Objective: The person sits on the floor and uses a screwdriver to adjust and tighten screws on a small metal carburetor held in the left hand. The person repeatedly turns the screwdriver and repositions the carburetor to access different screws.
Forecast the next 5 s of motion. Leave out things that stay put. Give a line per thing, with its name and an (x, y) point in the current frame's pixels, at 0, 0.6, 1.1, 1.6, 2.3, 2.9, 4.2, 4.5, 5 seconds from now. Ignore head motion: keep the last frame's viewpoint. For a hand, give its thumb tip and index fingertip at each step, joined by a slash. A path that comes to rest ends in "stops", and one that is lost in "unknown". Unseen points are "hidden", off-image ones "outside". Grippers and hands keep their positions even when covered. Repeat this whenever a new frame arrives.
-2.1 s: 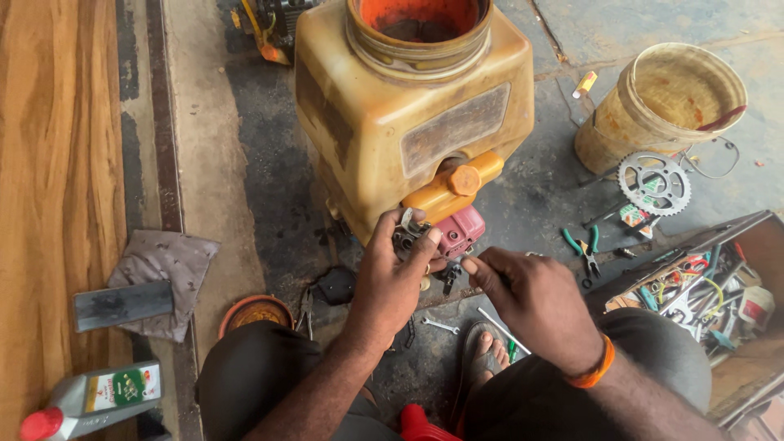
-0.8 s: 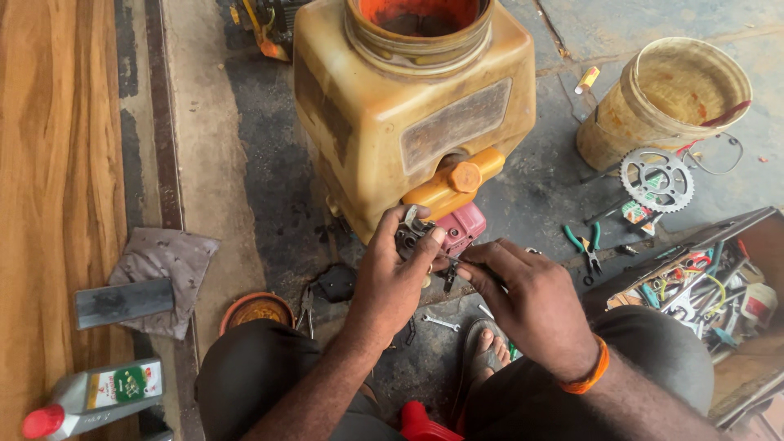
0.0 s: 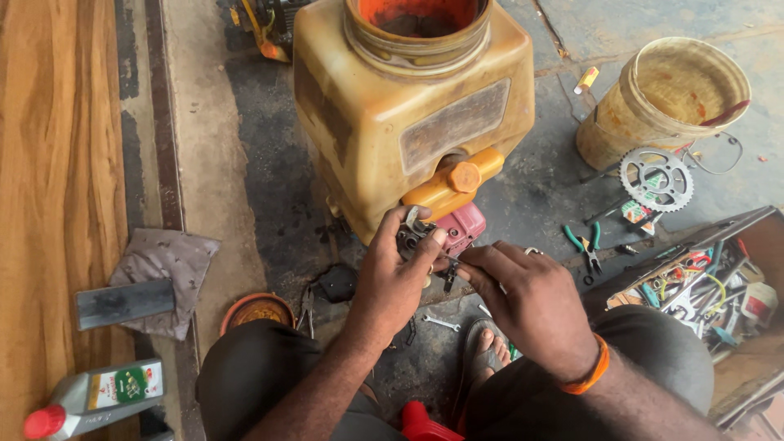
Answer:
small metal carburetor: (415, 235) (408, 238) (424, 237) (426, 233) (426, 236) (437, 246) (439, 258) stops
green-handled screwdriver: (468, 265) (467, 262) (497, 235) (502, 232) (502, 242) (506, 250) (480, 261) (496, 262) (496, 260)
left hand: (441, 236)/(432, 217) (432, 229)/(426, 219) (441, 251)/(429, 211) (442, 253)/(431, 213) (440, 254)/(431, 214) (443, 264)/(451, 223) (441, 275)/(452, 235) stops
right hand: (461, 279)/(466, 266) (462, 271)/(459, 265) (495, 248)/(493, 232) (498, 249)/(496, 224) (501, 261)/(504, 237) (500, 265)/(503, 243) (483, 283)/(484, 265) (483, 275)/(499, 262) (482, 274)/(503, 255)

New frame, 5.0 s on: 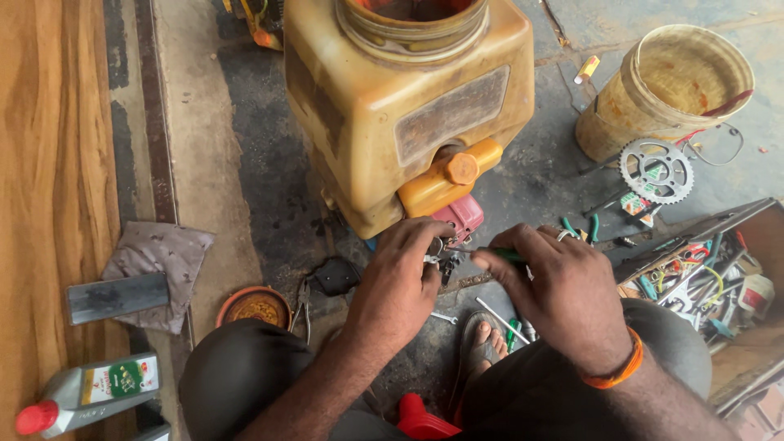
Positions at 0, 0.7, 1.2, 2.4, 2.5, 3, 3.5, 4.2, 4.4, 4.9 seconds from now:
green-handled screwdriver: (492, 254) (500, 252) (499, 250) (500, 254) (497, 257) (495, 255) (495, 258) (494, 257) (498, 258) (473, 262)
right hand: (478, 268)/(500, 249) (480, 265)/(497, 249) (477, 266)/(497, 246) (476, 266)/(492, 248) (475, 270)/(485, 253) (481, 268)/(490, 251) (482, 271)/(486, 256) (477, 281)/(487, 249) (478, 271)/(492, 253) (477, 284)/(481, 264)

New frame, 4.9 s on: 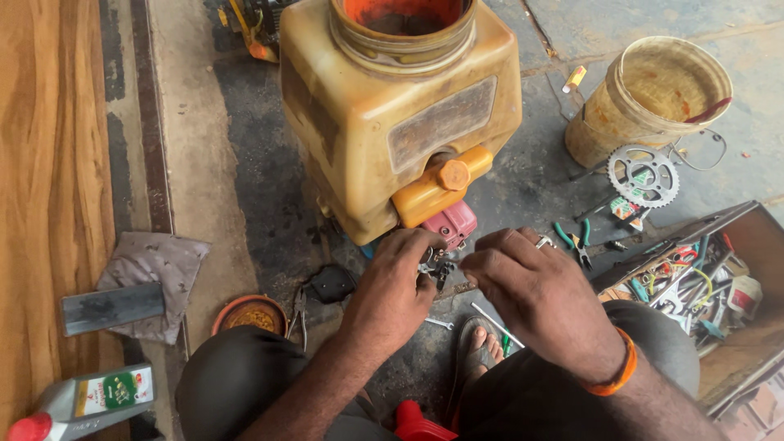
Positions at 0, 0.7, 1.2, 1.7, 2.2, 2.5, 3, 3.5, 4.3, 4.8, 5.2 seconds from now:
green-handled screwdriver: (466, 262) (484, 263) (468, 264) (482, 261) (467, 264) (485, 263) (470, 266) (465, 267) (465, 267) (486, 263) (492, 264)
right hand: (470, 283)/(473, 265) (471, 282)/(476, 259) (474, 292)/(470, 260) (467, 288)/(474, 249) (465, 274)/(480, 258) (468, 285)/(477, 253) (470, 278)/(486, 258) (475, 288)/(475, 262) (475, 291)/(472, 265) (470, 283)/(479, 253) (477, 282)/(478, 252)

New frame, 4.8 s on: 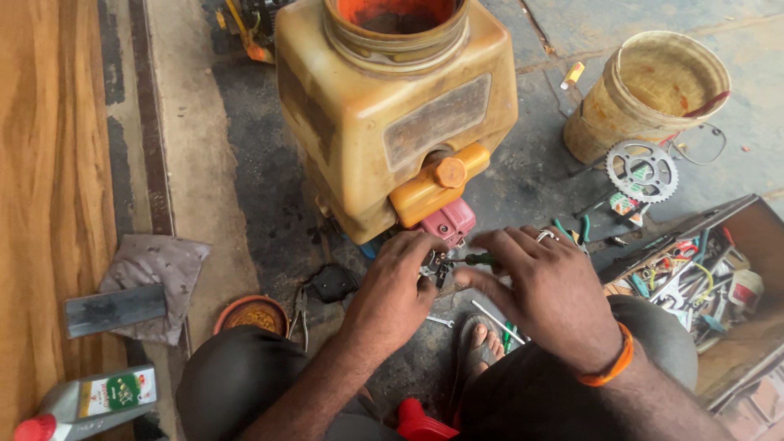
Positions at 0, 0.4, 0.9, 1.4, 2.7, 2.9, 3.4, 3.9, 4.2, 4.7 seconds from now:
small metal carburetor: (434, 265) (435, 264) (434, 250) (430, 253) (485, 287) (429, 262) (418, 266) (464, 239) (462, 240) (470, 300)
green-handled screwdriver: (480, 260) (486, 260) (544, 218) (515, 232) (516, 288) (445, 260) (434, 263) (454, 262) (468, 262) (493, 261)
left hand: (429, 286)/(441, 247) (433, 285)/(444, 244) (436, 269)/(445, 231) (436, 273)/(443, 235) (367, 211)/(426, 216) (386, 214)/(441, 218) (388, 218)/(432, 222) (379, 216)/(424, 215) (381, 215)/(430, 219) (366, 208)/(451, 213)
right hand: (465, 279)/(474, 249) (471, 279)/(471, 248) (538, 213)/(535, 216) (522, 232)/(517, 227) (445, 294)/(486, 245) (431, 286)/(449, 248) (421, 291)/(440, 251) (488, 219)/(462, 233) (490, 219)/(460, 231) (469, 274)/(453, 266)

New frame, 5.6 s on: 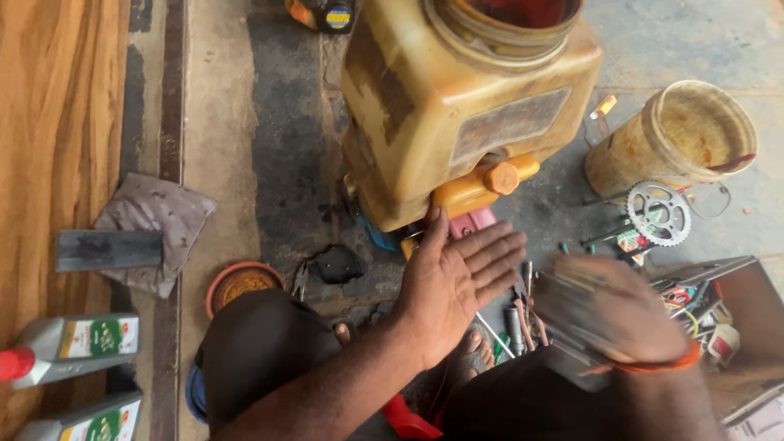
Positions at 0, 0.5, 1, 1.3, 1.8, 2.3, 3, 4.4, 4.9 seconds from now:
small metal carburetor: (571, 321) (493, 272) (491, 266) (493, 239) (475, 229) (489, 239) (502, 255) (502, 260) (493, 246)
green-handled screwdriver: hidden hidden hidden (530, 233) (544, 224) (594, 256) (597, 249) (596, 273) (569, 266)
left hand: (437, 210)/(499, 228) (446, 216)/(503, 235) (446, 220)/(474, 225) (505, 250)/(495, 211) (492, 249)/(482, 191) (502, 259)/(496, 201) (514, 276)/(513, 228) (512, 280)/(516, 235) (493, 269)/(503, 221)
right hand: (535, 281)/(501, 272) (513, 256)/(491, 254) (514, 250)/(494, 250) (523, 243)/(494, 239) (543, 239)/(530, 223) (610, 275)/(643, 259) (616, 261)/(638, 243) (568, 270)/(605, 263) (554, 269)/(572, 259)

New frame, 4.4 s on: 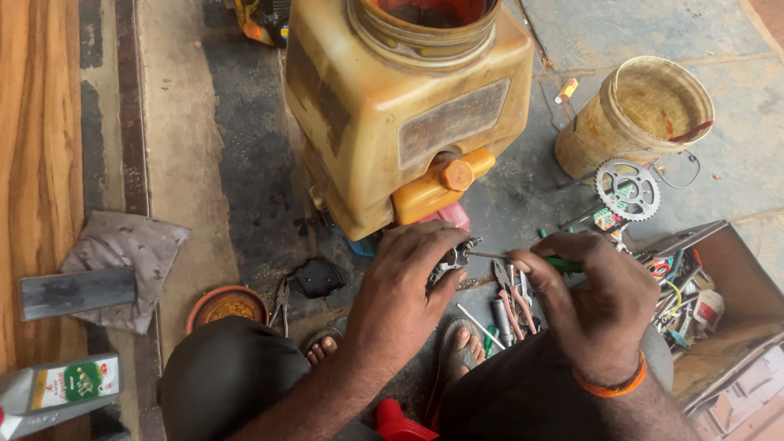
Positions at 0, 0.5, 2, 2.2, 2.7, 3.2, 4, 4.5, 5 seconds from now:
small metal carburetor: (451, 258) (441, 245) (440, 246) (438, 250) stops
green-handled screwdriver: (539, 261) (517, 256) (496, 260) (496, 259) (504, 257) (502, 258) (505, 263) stops
left hand: (464, 277)/(461, 232) (446, 268)/(446, 220) (437, 267)/(440, 223) (436, 268)/(438, 226) (433, 268)/(439, 225) (439, 270)/(444, 226) stops
right hand: (513, 261)/(546, 250) (504, 261)/(520, 248) (488, 274)/(509, 252) (482, 264)/(509, 254) (485, 265)/(512, 248) (487, 275)/(518, 250) (495, 271)/(519, 265) (483, 271)/(515, 267) (483, 268)/(515, 267)

